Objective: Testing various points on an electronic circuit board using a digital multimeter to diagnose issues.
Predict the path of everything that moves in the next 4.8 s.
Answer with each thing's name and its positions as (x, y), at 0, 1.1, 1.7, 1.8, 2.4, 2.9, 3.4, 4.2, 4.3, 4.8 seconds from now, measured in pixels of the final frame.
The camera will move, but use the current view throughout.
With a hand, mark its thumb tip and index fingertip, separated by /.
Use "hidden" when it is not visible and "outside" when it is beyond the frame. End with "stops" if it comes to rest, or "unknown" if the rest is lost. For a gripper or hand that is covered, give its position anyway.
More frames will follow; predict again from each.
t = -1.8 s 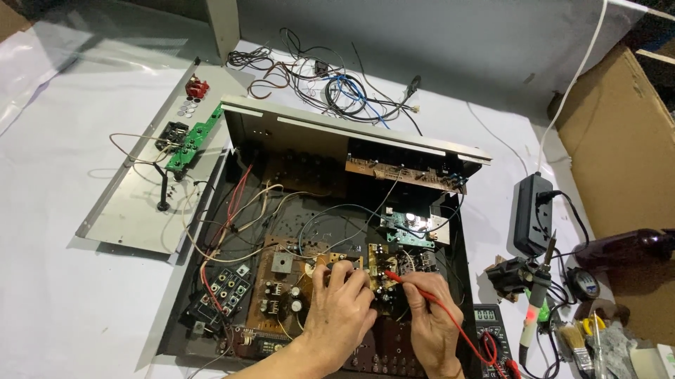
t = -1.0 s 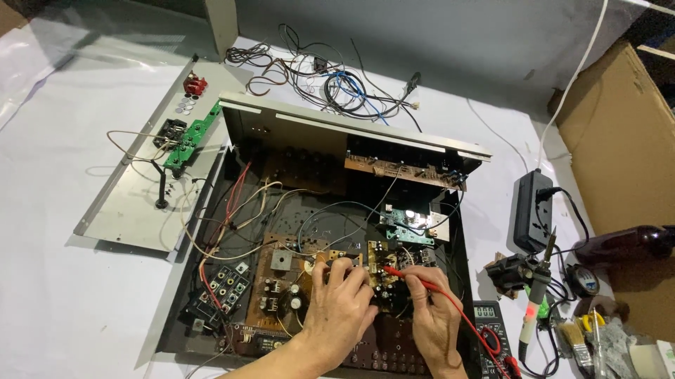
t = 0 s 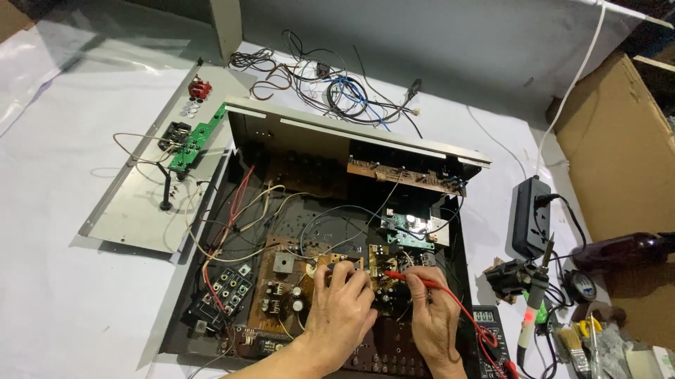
red multimeter probe: (399, 277) (407, 277) stops
right hand: (413, 278)/(404, 274) (425, 279)/(414, 276) (424, 282)/(412, 280) (423, 284)/(413, 280) (421, 283)/(410, 281) (423, 283)/(412, 281) stops

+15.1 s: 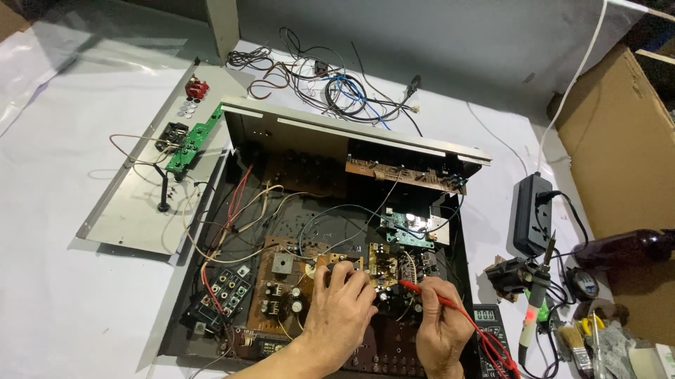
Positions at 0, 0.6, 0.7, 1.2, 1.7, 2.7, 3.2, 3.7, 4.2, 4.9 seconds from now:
red multimeter probe: (412, 286) (411, 286) (412, 286) (408, 288) (405, 284) (401, 286) (397, 286) (395, 288) (397, 289) (402, 282)
right hand: (430, 292)/(421, 285) (427, 291)/(418, 287) (427, 292)/(419, 287) (428, 293)/(417, 290) (419, 289)/(410, 287) (412, 291)/(405, 287) (406, 294)/(398, 289) (403, 295)/(395, 291) (404, 294)/(397, 292) (409, 287)/(403, 282)

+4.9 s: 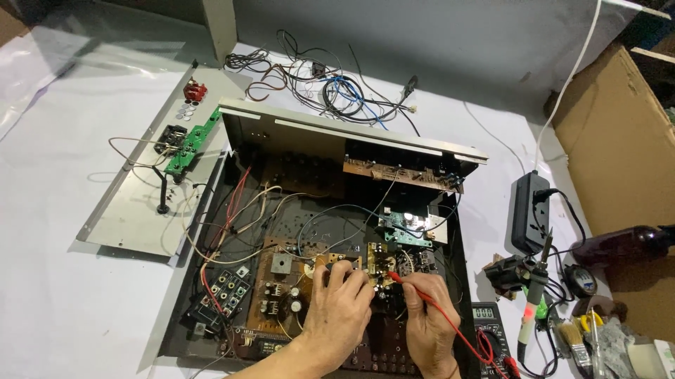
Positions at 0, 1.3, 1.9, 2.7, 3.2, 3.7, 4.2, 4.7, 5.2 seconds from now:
right hand: (407, 286)/(401, 281) (412, 285)/(406, 279) (415, 284)/(409, 277) stops

